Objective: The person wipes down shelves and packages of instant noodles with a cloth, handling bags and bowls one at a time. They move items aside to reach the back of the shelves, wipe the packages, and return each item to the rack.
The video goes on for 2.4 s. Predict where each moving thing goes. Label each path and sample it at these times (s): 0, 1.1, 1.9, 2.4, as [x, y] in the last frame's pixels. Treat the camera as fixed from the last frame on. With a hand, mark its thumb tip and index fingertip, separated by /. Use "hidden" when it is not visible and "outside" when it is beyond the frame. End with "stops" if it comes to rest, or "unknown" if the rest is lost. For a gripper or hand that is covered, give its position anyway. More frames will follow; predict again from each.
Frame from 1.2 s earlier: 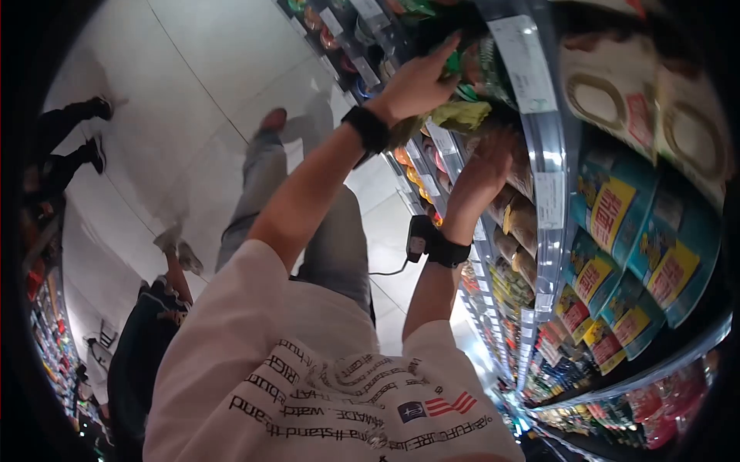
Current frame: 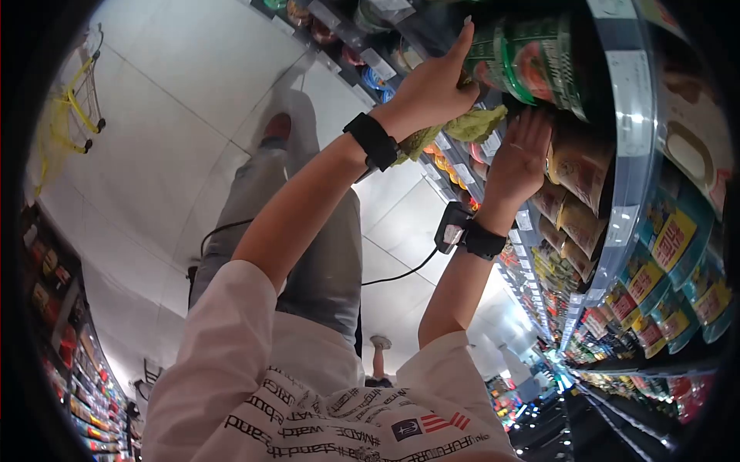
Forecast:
yellow-green cloth: [468, 124] [452, 58] [392, 16] outside
left hand: [475, 90]/[464, 26] [435, 41]/outside outside outside
right hand: [532, 146]/[548, 114] [518, 124]/[522, 108] [474, 12]/outside outside

